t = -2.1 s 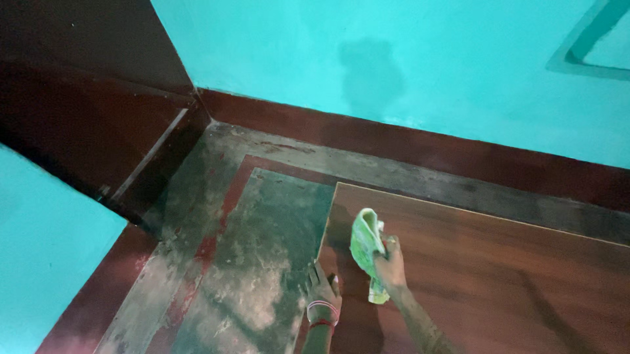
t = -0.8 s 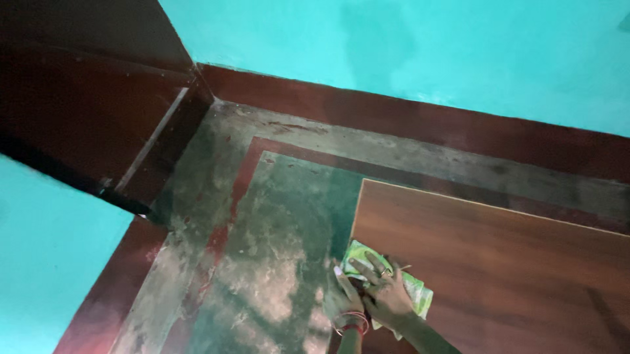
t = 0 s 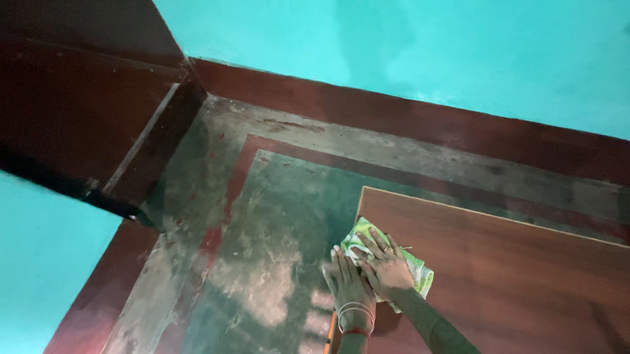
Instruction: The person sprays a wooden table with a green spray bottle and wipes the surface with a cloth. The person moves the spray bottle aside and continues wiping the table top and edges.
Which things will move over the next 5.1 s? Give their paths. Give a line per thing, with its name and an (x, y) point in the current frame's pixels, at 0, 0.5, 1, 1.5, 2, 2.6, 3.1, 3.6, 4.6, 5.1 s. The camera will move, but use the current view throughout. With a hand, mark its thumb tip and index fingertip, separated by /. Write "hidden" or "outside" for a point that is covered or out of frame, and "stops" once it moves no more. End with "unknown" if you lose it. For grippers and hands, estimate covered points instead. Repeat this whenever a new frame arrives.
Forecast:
green and white cloth: (386, 262) (388, 237) (386, 230) (400, 228) (435, 235) (444, 238) (461, 243) (496, 254) (524, 261) (578, 277)
left hand: (363, 275)/(344, 253) (365, 249)/(350, 225) (361, 243)/(350, 219) (354, 238)/(347, 215) (353, 235)/(346, 213) (406, 235)/(386, 213) (405, 234)/(388, 210) (405, 234)/(388, 211) (491, 245)/(478, 221) (492, 243)/(479, 219)
right hand: (362, 264)/(352, 247) (364, 238)/(359, 220) (363, 226)/(360, 209) (375, 221)/(373, 203) (412, 224)/(412, 206) (419, 224)/(419, 205) (435, 229)/(435, 209) (471, 237)/(472, 217) (499, 245)/(503, 225) (549, 253)/(554, 237)

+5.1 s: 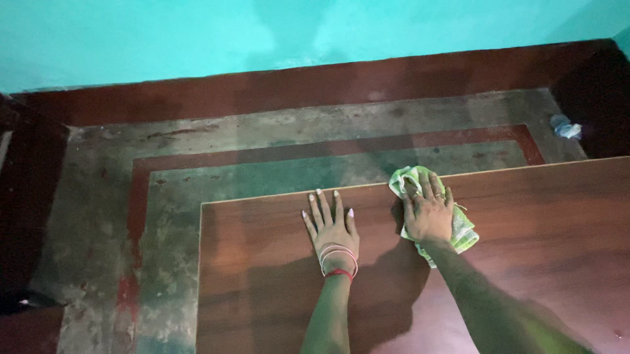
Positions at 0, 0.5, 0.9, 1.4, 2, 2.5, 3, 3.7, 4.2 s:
green and white cloth: (433, 213) (431, 211) (453, 203) (485, 200) (487, 196) (493, 197) (497, 197) (495, 198) (509, 197)
left hand: (349, 212)/(333, 192) (403, 200)/(391, 179) (401, 197)/(387, 178) (409, 195)/(389, 175) (413, 192)/(400, 169) (463, 200)/(451, 178) (481, 204)/(462, 181) (485, 208)/(464, 182) (484, 208)/(461, 183)
right hand: (406, 200)/(409, 182) (401, 201)/(403, 178) (427, 190)/(428, 170) (457, 186)/(460, 170) (459, 185)/(460, 168) (466, 186)/(463, 166) (474, 188)/(467, 167) (478, 193)/(464, 174) (486, 195)/(474, 174)

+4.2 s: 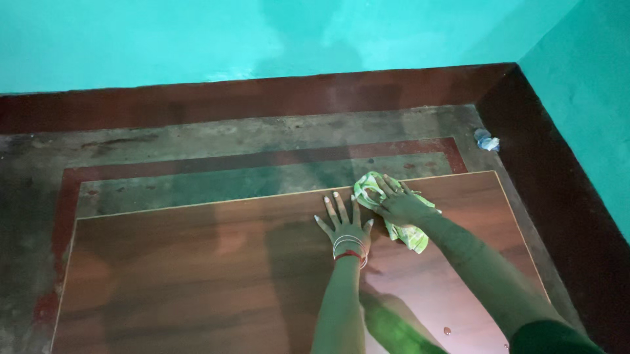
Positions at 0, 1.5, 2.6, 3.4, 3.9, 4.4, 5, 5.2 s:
green and white cloth: (395, 210) (413, 200) (417, 224) (419, 224) (451, 209) (474, 207) (498, 247) (503, 261)
green spray bottle with blue trigger head: hidden outside (361, 291) (334, 281) stops
left hand: (372, 221)/(353, 198) outside/(454, 346) (367, 270)/(307, 268) (397, 241)/(376, 223) (400, 243)/(379, 222) (401, 241)/(380, 220) (398, 245)/(382, 223) (404, 251)/(387, 228)
right hand: (376, 209)/(367, 188) (403, 191)/(396, 182) (399, 230)/(397, 215) (400, 224)/(393, 203) (431, 204)/(430, 184) (456, 194)/(462, 182) (481, 234)/(491, 220) (486, 249)/(493, 240)

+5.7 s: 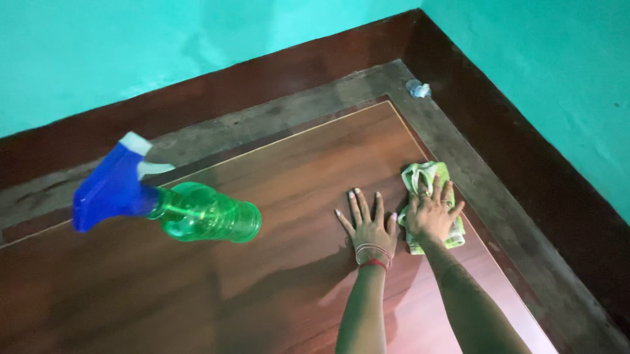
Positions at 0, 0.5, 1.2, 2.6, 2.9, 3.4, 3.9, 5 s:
green and white cloth: (431, 206) (435, 210) (445, 225) (476, 289) (459, 307) (401, 338) outside outside
left hand: (395, 216)/(378, 192) (399, 218)/(386, 194) (396, 222)/(379, 201) (411, 272)/(395, 247) (397, 298)/(386, 270) (343, 333)/(335, 304) outside/(265, 341) outside
right hand: (414, 196)/(422, 179) (417, 200)/(424, 183) (426, 217)/(430, 197) (453, 280)/(463, 261) (437, 299)/(448, 281) (378, 328)/(388, 308) outside/(320, 341) outside

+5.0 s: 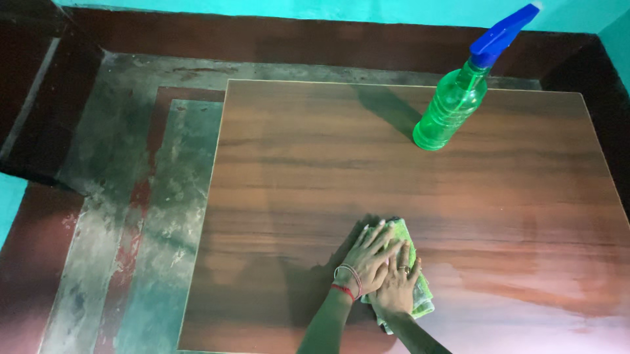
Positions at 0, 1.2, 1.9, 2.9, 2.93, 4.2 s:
green and white cloth: (398, 271) (271, 275) (261, 285) (316, 107) (317, 106) (322, 166)
left hand: (386, 265)/(399, 241) (264, 263)/(267, 245) (239, 291)/(231, 271) (294, 122)/(291, 95) (296, 120)/(292, 96) (314, 181)/(301, 157)
right hand: (370, 280)/(383, 246) (249, 289)/(263, 251) (252, 322)/(236, 308) (308, 119)/(298, 97) (307, 120)/(297, 98) (316, 185)/(306, 160)

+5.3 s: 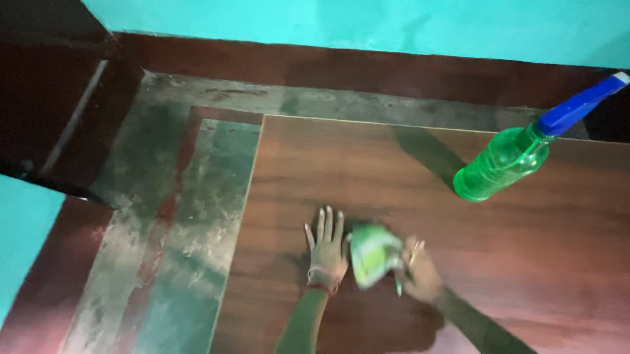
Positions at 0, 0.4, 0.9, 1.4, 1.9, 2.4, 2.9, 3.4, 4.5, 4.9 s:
green and white cloth: (375, 255) (400, 145) (396, 152) (398, 186) (409, 248) (418, 287) (435, 298) (488, 252) (483, 247) (479, 250)
green spray bottle with blue trigger head: (518, 152) (518, 152) (518, 152) (518, 152) (518, 152) (518, 152) (518, 152) (518, 152) (358, 172) (355, 176)
left hand: (349, 237)/(339, 212) (375, 169)/(367, 143) (379, 167)/(372, 146) (380, 198)/(371, 177) (388, 260)/(382, 237) (397, 299)/(389, 278) (432, 321)/(416, 315) (486, 227)/(446, 190) (393, 195)/(344, 185) (417, 219)/(370, 209)
right hand: (398, 269)/(400, 259) (390, 167)/(391, 143) (384, 169)/(380, 148) (386, 201)/(381, 180) (395, 268)/(391, 240) (406, 313)/(404, 293) (431, 326)/(418, 300) (491, 264)/(498, 242) (459, 245)/(471, 220) (458, 246)/(470, 224)

